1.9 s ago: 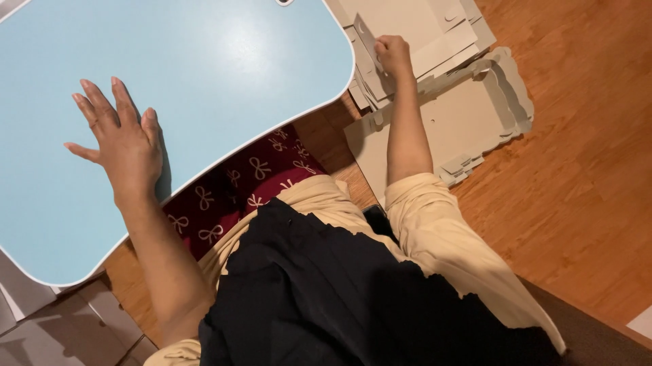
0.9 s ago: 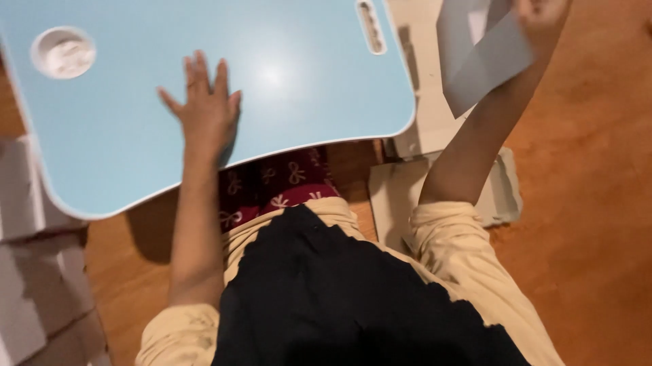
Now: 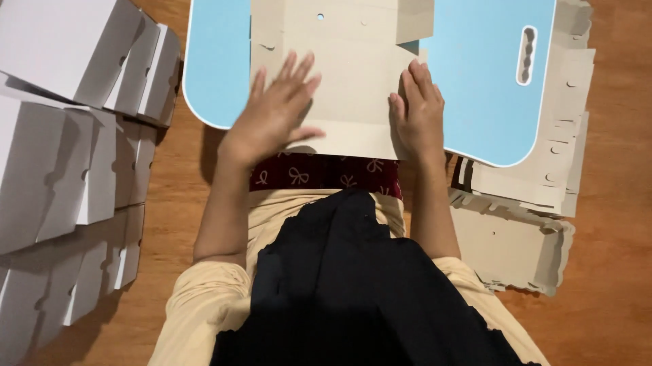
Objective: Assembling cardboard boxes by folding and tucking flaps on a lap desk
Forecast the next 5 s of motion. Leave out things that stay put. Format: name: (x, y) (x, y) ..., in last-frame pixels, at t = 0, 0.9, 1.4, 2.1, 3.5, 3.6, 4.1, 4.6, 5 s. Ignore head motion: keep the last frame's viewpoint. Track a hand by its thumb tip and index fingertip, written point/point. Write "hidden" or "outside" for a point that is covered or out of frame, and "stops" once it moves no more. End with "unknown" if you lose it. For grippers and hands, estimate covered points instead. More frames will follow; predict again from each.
white and tan cardboard box blank: (341, 43) (355, 38) (352, 31) (361, 40) (356, 17) (356, 19) (366, 9) (369, 18) (368, 21)
left hand: (318, 128)/(316, 69) (306, 126)/(303, 125) (299, 89)/(309, 75) (283, 125)/(297, 113) (338, 41)/outside (366, 60)/(373, 21) (380, 75)/(386, 35) (345, 1)/outside outside
right hand: (396, 91)/(404, 69) (414, 133)/(412, 127) (406, 109)/(415, 87) (411, 138)/(399, 125) (431, 40)/(457, 26) (429, 40)/(458, 16) outside outside outside

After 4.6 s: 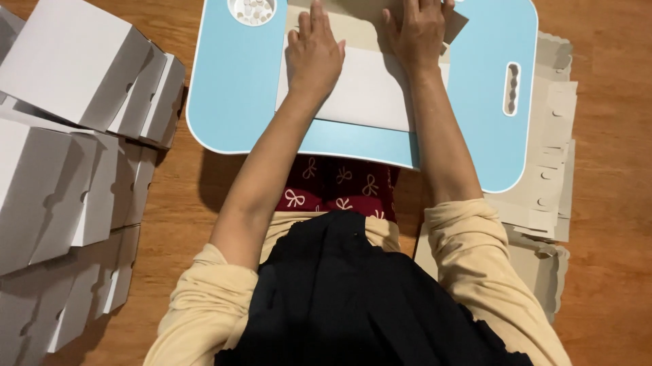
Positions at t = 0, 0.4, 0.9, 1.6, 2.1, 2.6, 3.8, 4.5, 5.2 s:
white and tan cardboard box blank: (365, 59) (364, 62) (372, 78) (370, 81) (370, 83) (367, 88) (364, 96) stops
left hand: (342, 43)/(321, 12) (309, 32)/(318, 29) (356, 54)/(368, 29) (370, 69)/(378, 37) (347, 56)/(339, 21) (330, 64)/(319, 27) (364, 92)/(367, 59) (331, 81)/(325, 45) (291, 96)/(280, 80)
right hand: (388, 9)/outside (406, 17)/(402, 19) (397, 35)/(391, 42) (374, 63)/(392, 35) (375, 62)/(399, 36) (414, 69)/(445, 45) (395, 93)/(417, 69) (420, 87)/(440, 64) (442, 110)/(468, 85)

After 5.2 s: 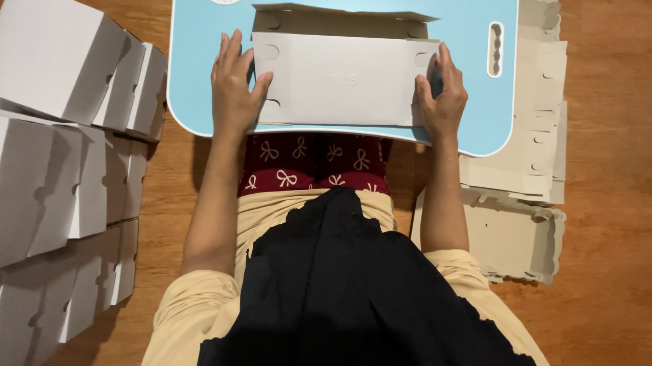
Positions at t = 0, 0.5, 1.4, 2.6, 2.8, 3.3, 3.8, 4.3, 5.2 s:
white and tan cardboard box blank: (346, 69) (359, 41) (353, 51) (358, 53) (359, 49) (361, 46) (355, 41) (349, 25) (348, 29)
left hand: (268, 72)/(256, 57) (258, 41)/(261, 33) (271, 117)/(281, 100) (314, 158)/(324, 139) (304, 152)/(311, 137) (317, 152)/(326, 131) (294, 134)/(316, 107) (308, 123)/(320, 117) (287, 124)/(290, 123)
right hand: (422, 74)/(446, 45) (458, 65)/(505, 22) (427, 136)/(427, 118) (394, 164)/(416, 149) (397, 161)/(414, 142) (403, 157)/(405, 127) (420, 116)/(423, 104) (413, 112)/(441, 89) (324, 151)/(326, 162)

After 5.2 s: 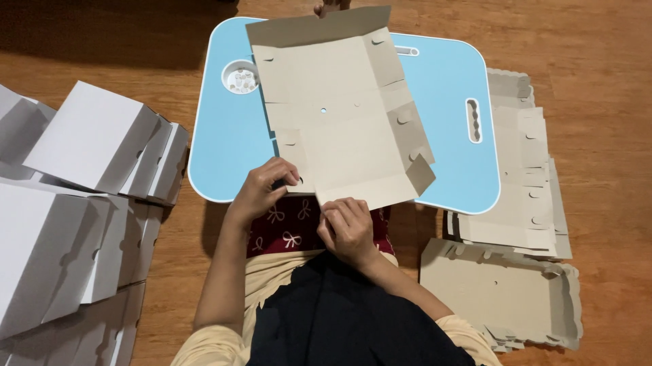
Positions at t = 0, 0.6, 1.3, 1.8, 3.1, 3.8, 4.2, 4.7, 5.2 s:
white and tan cardboard box blank: (341, 110) (340, 106) (335, 107) (334, 102) (330, 100) (333, 100) stops
left hand: (291, 187)/(294, 186) (306, 195)/(306, 162) (310, 193)/(299, 163) (304, 180)/(296, 156) (374, 177)/(381, 165) (364, 177)/(369, 163) (358, 177)/(365, 161) stops
right hand: (324, 210)/(326, 220) (306, 178)/(308, 181) (408, 161)/(408, 154) (404, 154)/(414, 142) (383, 167)/(382, 157) (379, 165)/(393, 147) (377, 165)/(393, 145) (378, 161)/(386, 144) (380, 160)/(384, 154)

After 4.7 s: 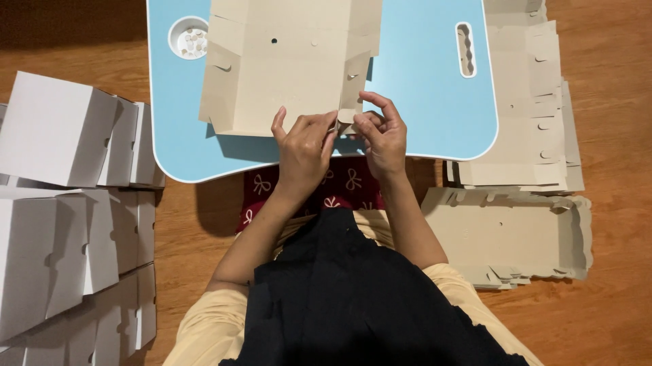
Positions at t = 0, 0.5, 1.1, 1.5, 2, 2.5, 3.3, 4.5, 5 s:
white and tan cardboard box blank: (293, 51) (299, 52) (299, 56) (289, 59) (308, 60) (327, 56) (326, 55) (321, 51) (314, 51)
left hand: (334, 132)/(335, 113) (339, 133)/(341, 114) (349, 136)/(363, 119) (223, 110)/(216, 100) (285, 120)/(274, 105) (317, 115)/(306, 102) (319, 115)/(309, 105) (229, 55)/(234, 41) (264, 25)/(270, 15)
right hand: (357, 116)/(364, 94) (359, 114)/(364, 106) (379, 108)/(377, 103) (346, 128)/(337, 121) (314, 126)/(308, 118) (350, 121)/(348, 104) (343, 124)/(336, 108) (411, 2)/outside (369, 1)/(385, 3)

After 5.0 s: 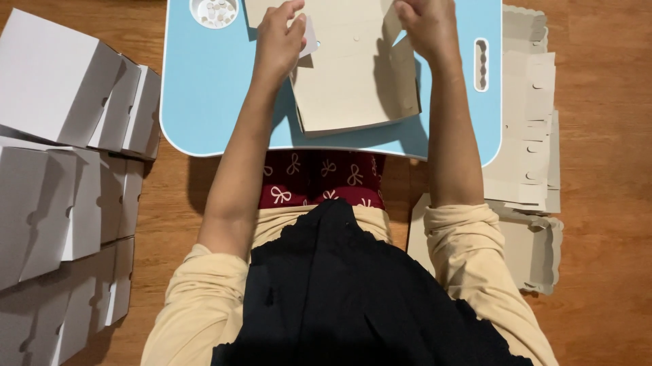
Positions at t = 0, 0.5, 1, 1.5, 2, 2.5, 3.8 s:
white and tan cardboard box blank: (344, 49) (339, 50) (343, 58) (333, 68) (332, 77) (320, 73) (331, 70)
left hand: (298, 14)/(304, 4) (286, 17)/(279, 35) (292, 29)/(301, 23) (281, 46)/(299, 60) (286, 68)/(297, 79) (380, 47)/(380, 42) (366, 88)/(373, 82)
right hand: (407, 9)/(425, 13) outside/(383, 18) (395, 17)/(393, 43) (406, 48)/(391, 53) (399, 93)/(402, 74) (387, 99)/(384, 86) (382, 87)/(399, 69)

